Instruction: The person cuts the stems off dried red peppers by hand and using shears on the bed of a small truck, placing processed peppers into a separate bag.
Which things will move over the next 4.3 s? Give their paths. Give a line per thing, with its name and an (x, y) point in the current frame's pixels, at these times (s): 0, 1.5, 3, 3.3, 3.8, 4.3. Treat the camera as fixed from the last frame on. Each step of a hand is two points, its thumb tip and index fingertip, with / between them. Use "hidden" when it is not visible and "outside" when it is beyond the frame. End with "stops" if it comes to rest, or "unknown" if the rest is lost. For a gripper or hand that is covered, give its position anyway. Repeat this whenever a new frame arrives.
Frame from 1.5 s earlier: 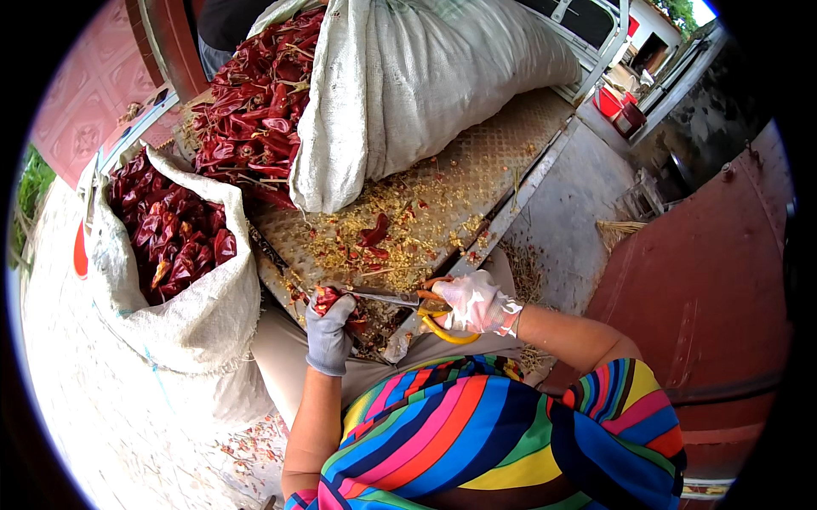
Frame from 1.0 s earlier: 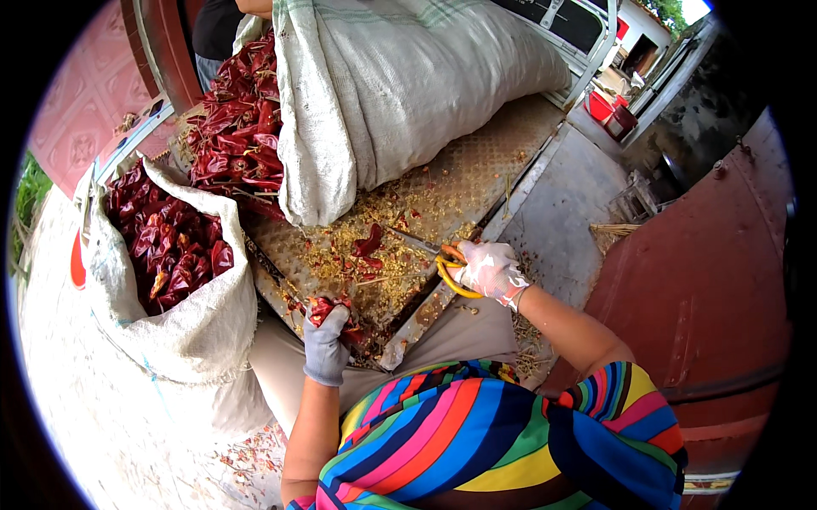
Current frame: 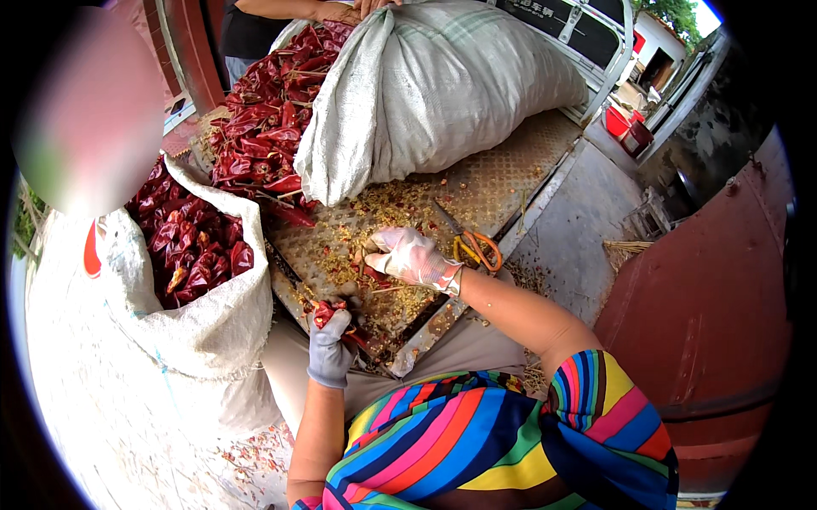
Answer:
handful of dried red peppers: (329, 315) (346, 254) hidden hidden hidden hidden
left hand: (341, 315)/(342, 301) (355, 258)/(364, 253) (236, 283)/(207, 251) (229, 285)/(198, 250) (233, 270)/(213, 238) (353, 279)/(353, 280)
right hand: (366, 260)/(369, 253) (373, 220)/(361, 225) (361, 186)/(354, 173) (351, 238)/(338, 213) (348, 264)/(329, 238) (360, 273)/(332, 252)

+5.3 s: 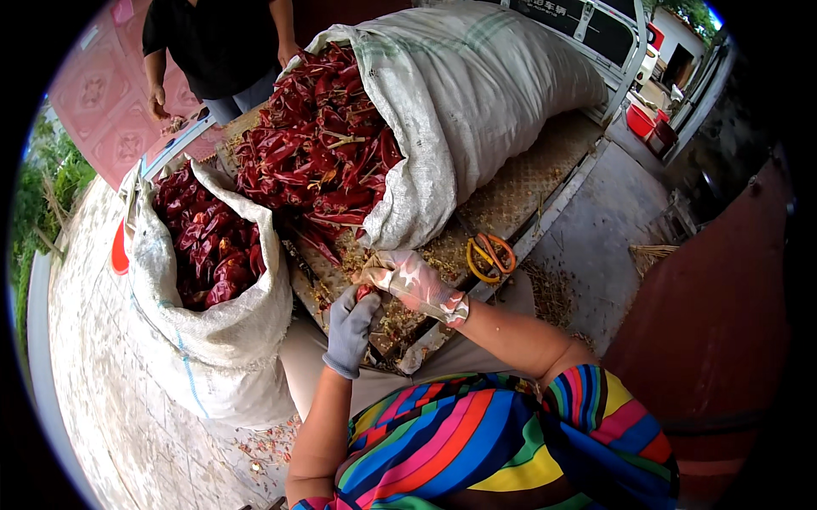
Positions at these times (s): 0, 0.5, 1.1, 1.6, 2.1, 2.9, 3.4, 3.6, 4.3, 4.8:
bunch of dried red peppers: (365, 292) (357, 308) (328, 304) (340, 281) (349, 289) (365, 291) (349, 297) (348, 301) (342, 308) (346, 311)
long-stemmed dried red peppers: (319, 242) (319, 242) (324, 239) (361, 292) hidden hidden hidden hidden hidden hidden
dried red pepper with long stem: hidden hidden hidden hidden hidden hidden hidden hidden (360, 201) (350, 223)
left hand: (372, 297)/(376, 300) (369, 313)/(372, 307) (340, 304)/(342, 295) (345, 279)/(351, 271) (358, 289)/(359, 277) (373, 298)/(372, 289) (362, 295)/(360, 299) (365, 295)/(359, 304) (348, 294)/(358, 301) (344, 298)/(357, 291)
right hand: (370, 270)/(362, 272) (391, 278)/(403, 263) (352, 253)/(351, 253) (371, 299)/(366, 299) (352, 282)/(363, 261) (382, 264)/(374, 264) (524, 272)/(536, 259) (433, 229)/(433, 220) (375, 205)/(380, 199) (370, 215)/(363, 205)

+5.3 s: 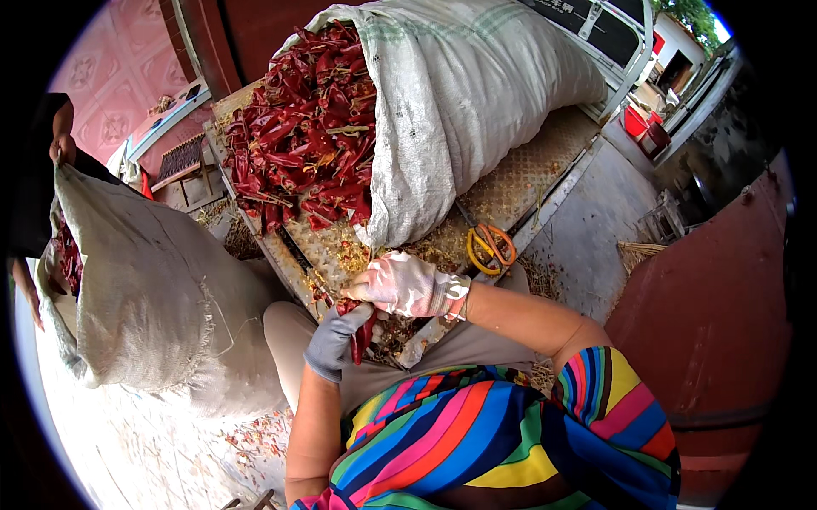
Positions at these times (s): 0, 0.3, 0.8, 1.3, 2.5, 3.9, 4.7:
bunch of dried red peppers: (355, 315) (356, 304) (362, 306) (364, 299) (378, 299) (329, 309) (372, 300)
dried red pepper: hidden hidden hidden (360, 237) (360, 237) (365, 266) hidden
left hand: (364, 307)/(372, 303) (367, 301)/(372, 293) (375, 301)/(379, 294) (374, 296)/(373, 293) (385, 296)/(386, 288) (334, 307)/(341, 296) (385, 299)/(385, 279)
right hand: (377, 298)/(353, 293) (382, 276)/(389, 269) (366, 282)/(366, 266) (367, 277)/(366, 274) (394, 244)/(377, 246) (386, 260)/(354, 249) (388, 272)/(358, 272)

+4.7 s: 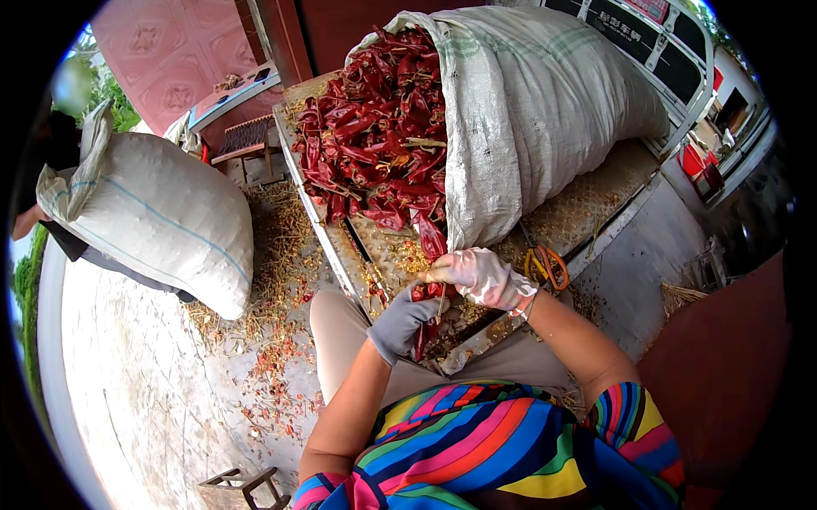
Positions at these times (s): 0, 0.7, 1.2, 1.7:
left hand: (440, 303)/(443, 284) (460, 303)/(457, 290) (447, 296)/(444, 296) (440, 305)/(441, 293)
right hand: (447, 278)/(419, 273) (456, 284)/(445, 276) stops

